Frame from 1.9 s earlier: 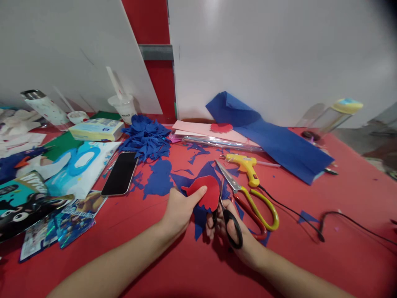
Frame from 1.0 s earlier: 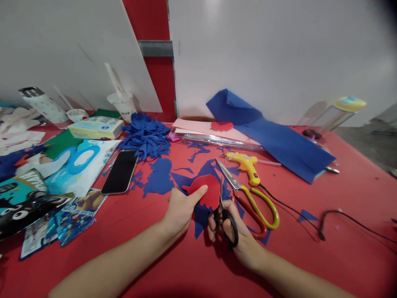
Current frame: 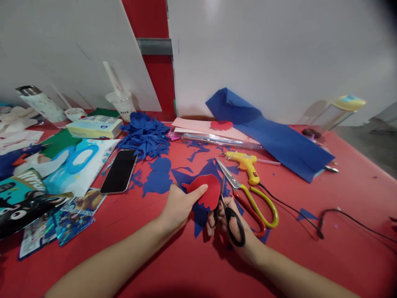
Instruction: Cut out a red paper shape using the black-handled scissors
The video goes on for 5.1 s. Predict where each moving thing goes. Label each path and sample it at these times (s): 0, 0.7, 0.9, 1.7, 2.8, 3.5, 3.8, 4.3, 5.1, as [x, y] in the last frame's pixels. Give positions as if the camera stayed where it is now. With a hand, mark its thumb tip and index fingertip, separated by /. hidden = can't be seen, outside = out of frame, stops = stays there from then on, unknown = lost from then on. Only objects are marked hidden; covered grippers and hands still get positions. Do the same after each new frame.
left hand: [207, 184]/[205, 191] [207, 184]/[207, 187] [208, 184]/[207, 186] [207, 185]/[205, 187] [207, 184]/[205, 181] [207, 185]/[206, 180] [207, 186]/[205, 180] [207, 187]/[205, 181] [207, 187]/[205, 178]

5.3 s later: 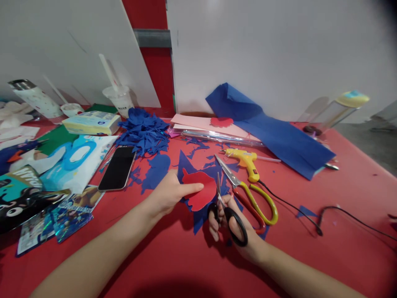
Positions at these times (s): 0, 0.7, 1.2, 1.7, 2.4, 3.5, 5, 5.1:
black-handled scissors: [225, 214] [224, 213] [223, 214] [223, 215] [223, 214] [219, 214] [234, 206] [235, 204]
red paper shape with blue backing: [200, 189] [199, 189] [199, 189] [199, 190] [199, 191] [193, 190] [208, 207] [210, 206]
left hand: [206, 185]/[204, 179] [205, 185]/[203, 177] [205, 187]/[203, 178] [205, 189]/[203, 178] [205, 192]/[205, 179] [199, 190]/[197, 183] [215, 206]/[212, 207] [217, 202]/[215, 204]
right hand: [233, 219]/[223, 215] [229, 218]/[225, 214] [228, 220]/[225, 215] [228, 220]/[225, 215] [228, 219]/[226, 215] [221, 221]/[224, 214] [218, 208]/[233, 202] [219, 206]/[234, 201]

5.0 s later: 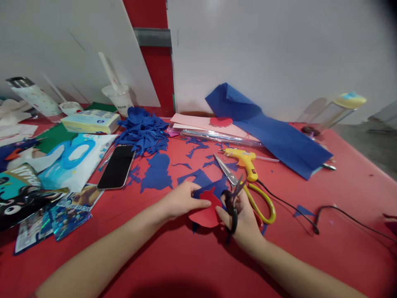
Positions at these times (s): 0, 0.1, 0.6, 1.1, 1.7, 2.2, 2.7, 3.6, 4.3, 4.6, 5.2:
black-handled scissors: [232, 204] [233, 203] [234, 203] [234, 202] [230, 206] [218, 219] [219, 218] [220, 214] stops
red paper shape with blue backing: [207, 206] [208, 204] [209, 205] [208, 204] [189, 179] [187, 175] [194, 184] [196, 183] stops
left hand: [213, 204]/[210, 205] [215, 201]/[214, 202] [216, 206]/[217, 200] [213, 202]/[214, 200] [195, 176]/[194, 173] [194, 171]/[194, 168] [199, 181]/[199, 177] [201, 181]/[201, 174] [202, 180]/[201, 176] stops
right hand: [217, 207]/[231, 201] [218, 205]/[232, 200] [219, 204]/[234, 200] [219, 205]/[233, 201] [218, 206]/[231, 207] [214, 221]/[219, 219] [219, 223]/[219, 222] [222, 220]/[219, 222] [223, 220]/[220, 220] [224, 219]/[221, 220] [221, 217]/[222, 216]

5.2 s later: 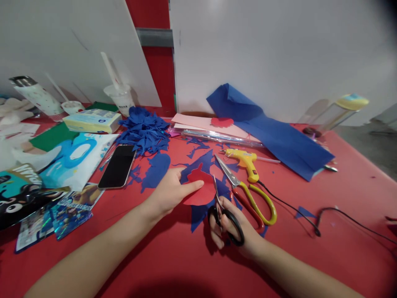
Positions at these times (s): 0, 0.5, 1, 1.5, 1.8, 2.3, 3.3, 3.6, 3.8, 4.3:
left hand: [206, 182]/[204, 178] [207, 182]/[206, 178] [209, 185]/[208, 182] [211, 187]/[209, 184] [211, 188]/[210, 184] [212, 188]/[210, 184] [210, 188]/[208, 184] stops

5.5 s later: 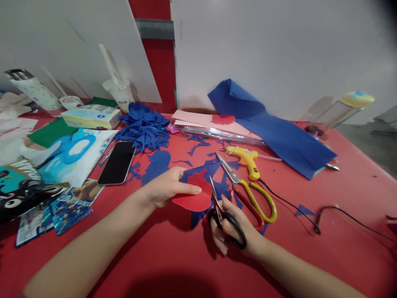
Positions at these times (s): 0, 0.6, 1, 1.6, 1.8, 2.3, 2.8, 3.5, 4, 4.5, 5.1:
black-handled scissors: [221, 215] [222, 215] [222, 215] [221, 214] [220, 214] [227, 213] [231, 211] [234, 204] [236, 203] [219, 213] [220, 215]
red paper shape with blue backing: [194, 190] [194, 192] [195, 193] [194, 193] [194, 192] [189, 177] [202, 209] [208, 203] [206, 202] [188, 176] [191, 184]
left hand: [206, 192]/[205, 187] [205, 195]/[207, 188] [205, 197]/[206, 190] [205, 196]/[205, 190] [205, 195]/[206, 188] [198, 175]/[197, 170] [209, 208]/[216, 188] [217, 197]/[219, 194] [213, 192]/[212, 197] [194, 168]/[191, 171] [199, 176]/[199, 175]
right hand: [224, 223]/[221, 219] [226, 223]/[222, 220] [227, 223]/[222, 221] [224, 223]/[223, 219] [223, 221]/[221, 219] [222, 217]/[229, 213] [217, 208]/[236, 204] [220, 202]/[240, 202] [222, 197]/[240, 199] [220, 219]/[224, 214] [220, 218]/[223, 216]

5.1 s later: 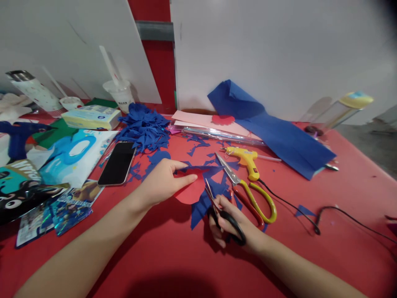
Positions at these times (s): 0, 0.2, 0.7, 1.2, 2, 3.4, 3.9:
red paper shape with blue backing: [190, 185] [193, 189] [195, 190] [196, 191] [199, 192] stops
left hand: [199, 176]/[198, 176] [203, 181]/[203, 180] [204, 182]/[204, 183] [206, 183]/[205, 184] [207, 184]/[208, 186] stops
right hand: [220, 218]/[223, 216] [220, 220]/[224, 217] [224, 220]/[224, 218] [225, 222]/[223, 219] [225, 221]/[223, 217] [226, 216]/[224, 215] [233, 219]/[225, 217]

